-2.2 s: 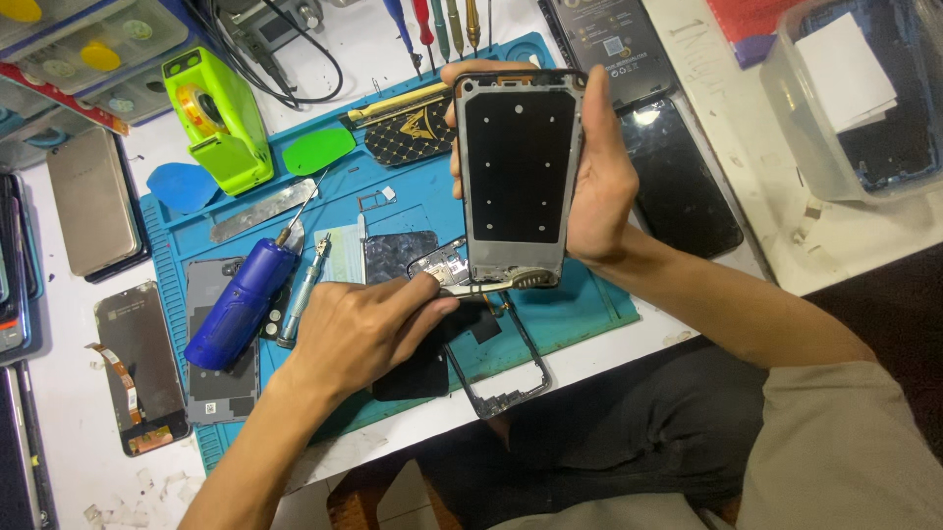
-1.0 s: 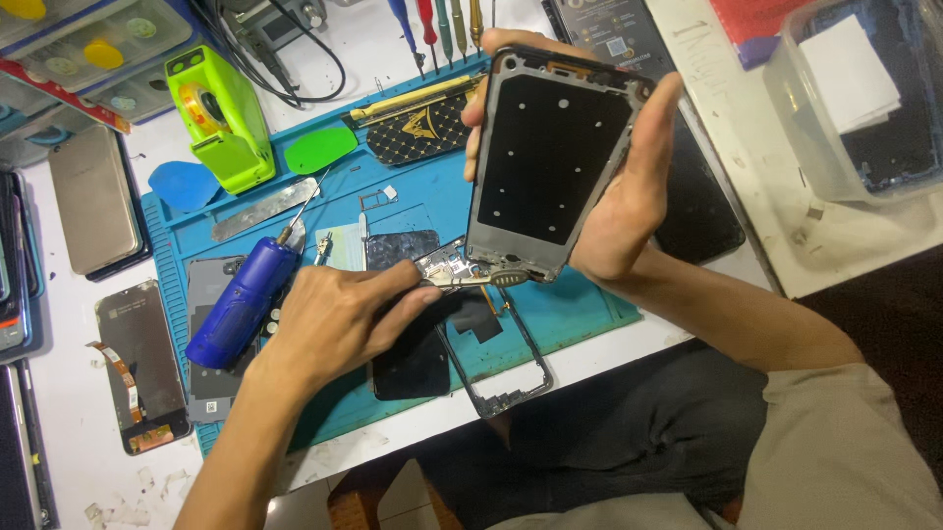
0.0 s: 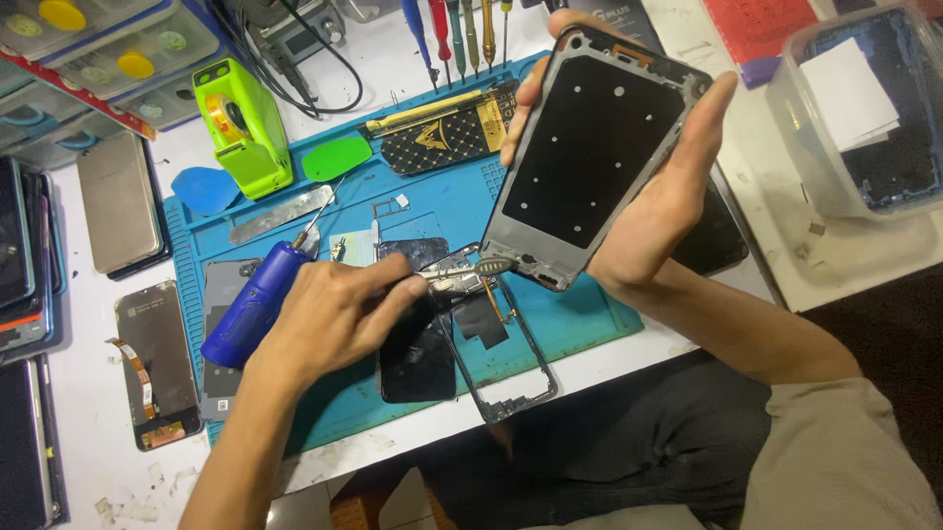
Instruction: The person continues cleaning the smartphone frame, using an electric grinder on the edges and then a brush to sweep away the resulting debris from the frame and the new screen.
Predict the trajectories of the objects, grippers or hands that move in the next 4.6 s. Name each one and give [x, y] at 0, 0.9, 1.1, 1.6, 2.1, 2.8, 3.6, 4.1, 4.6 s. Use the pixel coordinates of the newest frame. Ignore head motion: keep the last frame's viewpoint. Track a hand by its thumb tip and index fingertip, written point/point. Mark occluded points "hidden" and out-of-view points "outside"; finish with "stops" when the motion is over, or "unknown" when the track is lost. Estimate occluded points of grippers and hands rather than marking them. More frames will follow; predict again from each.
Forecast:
gray and black smartphone frame: [586, 159] [589, 164] [584, 167] [581, 168] [571, 164] [544, 167] [498, 217] [470, 261] [471, 254]
white and gray toothbrush: [436, 275] [449, 292] [467, 302] [469, 302] [451, 295] [442, 274] [451, 308] [400, 246] [417, 247]
left hand: [418, 290]/[389, 308] [433, 303]/[408, 317] [453, 318]/[428, 316] [459, 319]/[430, 320] [432, 309]/[406, 312] [429, 292]/[400, 295] [437, 320]/[412, 318] [374, 267]/[364, 253] [396, 257]/[374, 267]
right hand: [736, 106]/[555, 37] [734, 99]/[552, 41] [722, 94]/[551, 37] [728, 120]/[556, 46] [703, 105]/[549, 39] [643, 144]/[541, 99] [560, 131]/[446, 138] [494, 168]/[399, 200] [480, 159]/[399, 185]

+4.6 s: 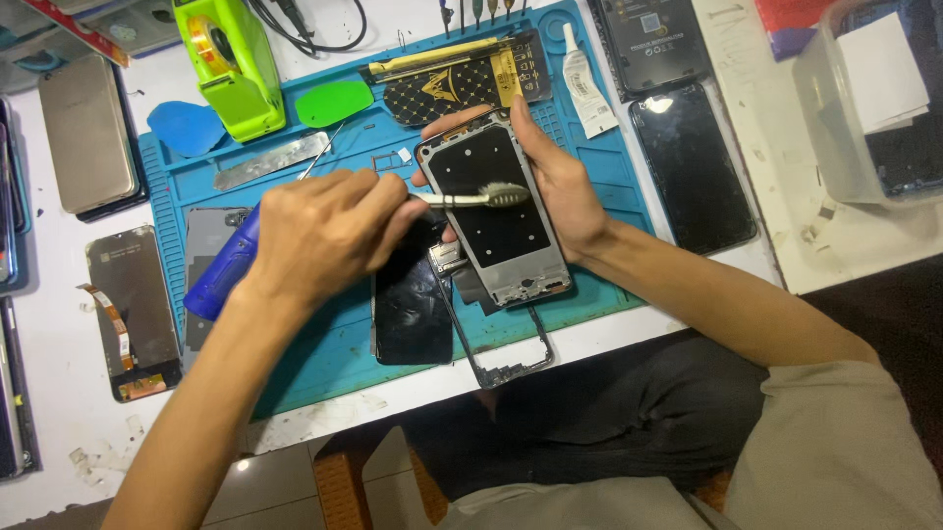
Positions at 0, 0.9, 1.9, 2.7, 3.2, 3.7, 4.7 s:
gray and black smartphone frame: [494, 211] [486, 238] [488, 230] [459, 193] [495, 251] [497, 235] [489, 248]
white and gray toothbrush: [432, 200] [405, 193] [435, 216] [388, 224] [394, 191] [381, 178] [398, 191]
left hand: [411, 210]/[384, 220] [391, 207]/[351, 231] [428, 233]/[382, 251] [375, 248]/[349, 249] [380, 205]/[346, 231] [369, 193]/[331, 224] [380, 208]/[359, 224]
right hand: [513, 105]/[418, 130] [519, 139]/[405, 161] [451, 232]/[409, 152] [478, 247]/[399, 158] [468, 235]/[425, 214] [470, 224]/[425, 201] [449, 233]/[414, 205]

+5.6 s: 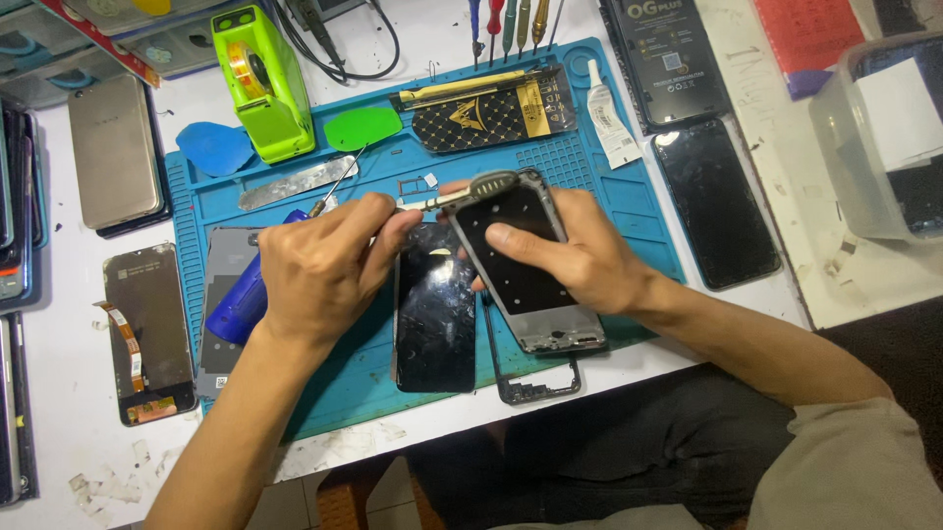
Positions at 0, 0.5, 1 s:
white and gray toothbrush: [426, 205] [406, 201] [411, 205]
right hand: [488, 238]/[452, 210] [489, 218]/[453, 201] [498, 241]/[466, 196]

